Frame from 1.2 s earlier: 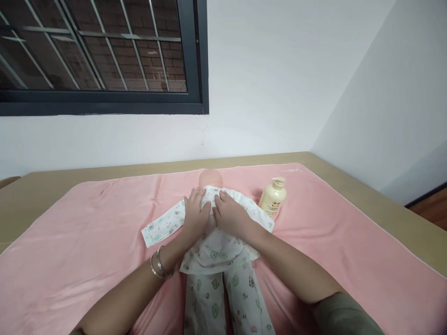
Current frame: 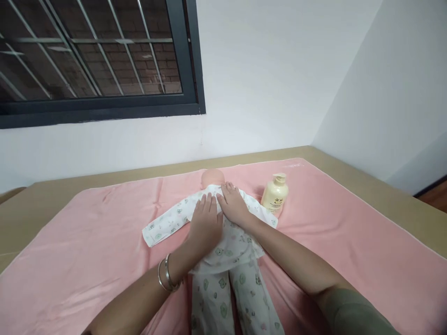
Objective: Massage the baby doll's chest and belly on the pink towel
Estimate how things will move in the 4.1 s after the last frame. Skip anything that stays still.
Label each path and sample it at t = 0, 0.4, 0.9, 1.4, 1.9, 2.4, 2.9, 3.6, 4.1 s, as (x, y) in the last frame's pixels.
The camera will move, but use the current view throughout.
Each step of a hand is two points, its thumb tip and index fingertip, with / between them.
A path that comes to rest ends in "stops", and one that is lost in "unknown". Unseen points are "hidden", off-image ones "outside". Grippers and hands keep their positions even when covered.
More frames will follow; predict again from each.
baby doll in white patterned pajamas: (225, 249) (224, 246) (226, 250) (222, 251) (221, 249) (222, 247) (221, 247) (221, 246) (221, 231)
left hand: (216, 209)/(214, 195) (213, 204)/(210, 192) (217, 209)/(217, 195) (208, 202)/(206, 193) (207, 199)/(207, 191) (207, 202)/(205, 192) (205, 199)/(200, 194) (208, 198)/(203, 189) (209, 199)/(207, 191)
right hand: (218, 195)/(221, 186) (219, 194)/(220, 187) (219, 194)/(221, 187) (216, 200)/(221, 189) (216, 196)/(219, 185) (215, 202)/(216, 190) (215, 206)/(216, 194) (220, 195)/(219, 188) (222, 197)/(220, 187)

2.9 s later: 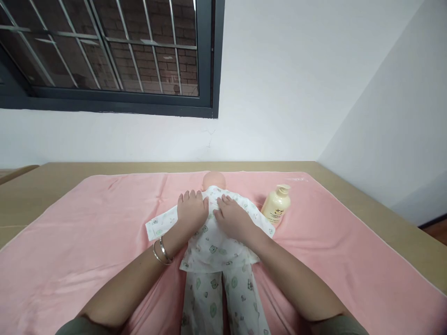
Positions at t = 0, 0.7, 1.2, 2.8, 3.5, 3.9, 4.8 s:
baby doll in white patterned pajamas: (217, 249) (217, 248) (218, 233) (217, 201) (218, 251) stops
left hand: (207, 200)/(203, 195) (210, 199)/(206, 190) (211, 200)/(210, 193) (210, 202)/(210, 194) (210, 200)/(210, 194) (204, 199)/(205, 190) (200, 201)/(195, 188)
right hand: (216, 208)/(218, 196) (222, 198)/(222, 191) (224, 200)/(223, 190) (223, 201)/(221, 191) (220, 200)/(221, 191) (217, 206)/(219, 196) (208, 217)/(211, 197)

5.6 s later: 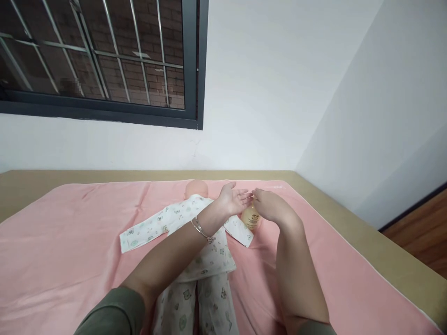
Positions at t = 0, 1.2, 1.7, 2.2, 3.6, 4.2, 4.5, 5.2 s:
left hand: (237, 182)/(249, 187) (163, 195)/(194, 190) (101, 204)/(136, 175) (138, 228)/(189, 204) (199, 237)/(191, 220) (191, 207)/(188, 195) (190, 209)/(185, 196) (193, 209)/(188, 199)
right hand: (259, 198)/(255, 201) (126, 291)/(147, 216) outside/(135, 221) (153, 293)/(178, 213) (196, 220)/(191, 206) (209, 211)/(203, 205) (205, 204)/(205, 199) (199, 215)/(200, 206)

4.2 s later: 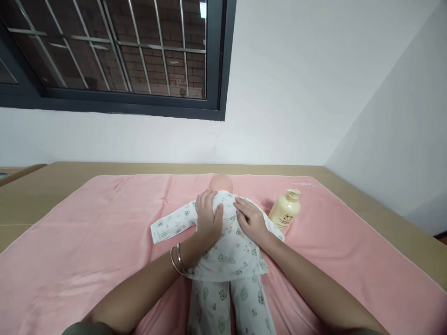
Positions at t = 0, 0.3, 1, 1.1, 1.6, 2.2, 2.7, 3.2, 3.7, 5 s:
right hand: (238, 210)/(231, 203) (232, 202)/(231, 196) (227, 214)/(226, 203) (227, 210)/(227, 201) stops

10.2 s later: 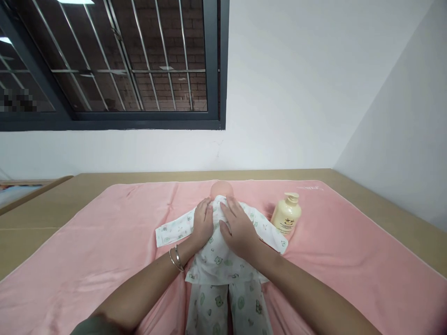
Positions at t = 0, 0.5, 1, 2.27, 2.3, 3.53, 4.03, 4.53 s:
baby doll in white patterned pajamas: (225, 261) (225, 261) (225, 262) (219, 219) stops
left hand: (210, 205)/(213, 198) (208, 205)/(210, 197) (210, 206)/(212, 198) (260, 205)/(272, 213) (258, 207)/(269, 215) (193, 208)/(228, 210) unknown
right hand: (222, 221)/(219, 205) (219, 224)/(218, 207) (218, 226)/(217, 210) (283, 193)/(287, 202) (282, 193)/(287, 202) (201, 294)/(184, 275) (202, 318)/(192, 247) (207, 294)/(189, 257)

